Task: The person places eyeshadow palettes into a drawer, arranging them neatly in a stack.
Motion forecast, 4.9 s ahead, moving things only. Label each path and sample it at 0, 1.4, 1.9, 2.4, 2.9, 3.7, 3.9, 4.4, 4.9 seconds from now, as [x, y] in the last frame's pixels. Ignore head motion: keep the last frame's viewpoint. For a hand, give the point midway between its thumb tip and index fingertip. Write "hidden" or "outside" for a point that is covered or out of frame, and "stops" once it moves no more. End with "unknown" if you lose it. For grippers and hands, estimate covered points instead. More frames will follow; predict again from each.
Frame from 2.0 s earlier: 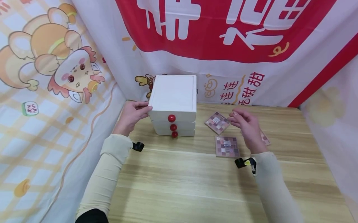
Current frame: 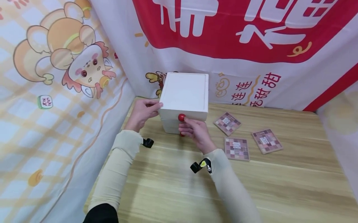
white drawer with red knob: [182, 115] [180, 124] [181, 129] [180, 132] stops
right hand: [180, 119] [177, 129] [177, 138] [175, 142] [176, 144] [197, 157] [206, 154] [224, 149] [236, 149]

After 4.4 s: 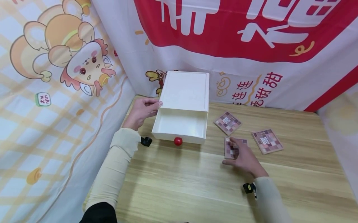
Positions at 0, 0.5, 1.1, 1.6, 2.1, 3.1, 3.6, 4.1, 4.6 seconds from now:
pink eyeshadow palette: [235, 148] [235, 148] [236, 149] [237, 148] [238, 143] [230, 129] [208, 123] [188, 122] [179, 122]
right hand: [224, 149] [236, 149] [237, 148] [238, 147] [240, 142] [232, 130] [211, 124] [190, 120] [177, 119]

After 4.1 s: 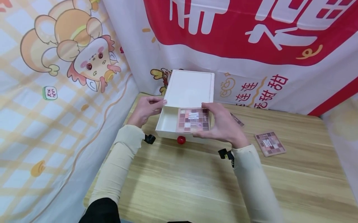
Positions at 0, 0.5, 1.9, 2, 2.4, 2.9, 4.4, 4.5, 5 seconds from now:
pink eyeshadow palette: [194, 121] [184, 121] stops
right hand: [195, 119] [183, 118] [190, 118] [193, 118] [208, 119] [223, 123] [267, 142] [268, 143] [268, 149]

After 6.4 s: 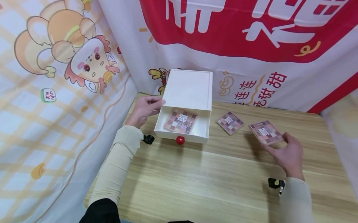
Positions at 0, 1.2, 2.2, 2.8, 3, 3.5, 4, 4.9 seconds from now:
pink eyeshadow palette: [266, 133] [244, 119] [209, 116] [190, 120] [186, 122] [184, 122] stops
right hand: [270, 138] [249, 127] [216, 122] [197, 124] [194, 125] [189, 123] [183, 123] [184, 118]

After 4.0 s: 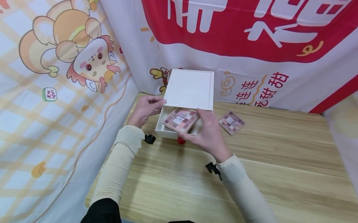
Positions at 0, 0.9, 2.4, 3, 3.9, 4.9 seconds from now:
right hand: [184, 123] [185, 117] [225, 113] [229, 116] [230, 122] [231, 128]

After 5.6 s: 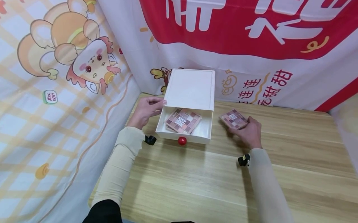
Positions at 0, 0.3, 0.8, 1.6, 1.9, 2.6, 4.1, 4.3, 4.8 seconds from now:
pink eyeshadow palette: [234, 120] [234, 118] [235, 112] [230, 105] [223, 105] [204, 109] [185, 123] [185, 122] [182, 120]
right hand: [237, 123] [238, 121] [238, 117] [233, 112] [227, 113] [210, 116] [188, 125] [187, 124] [184, 121]

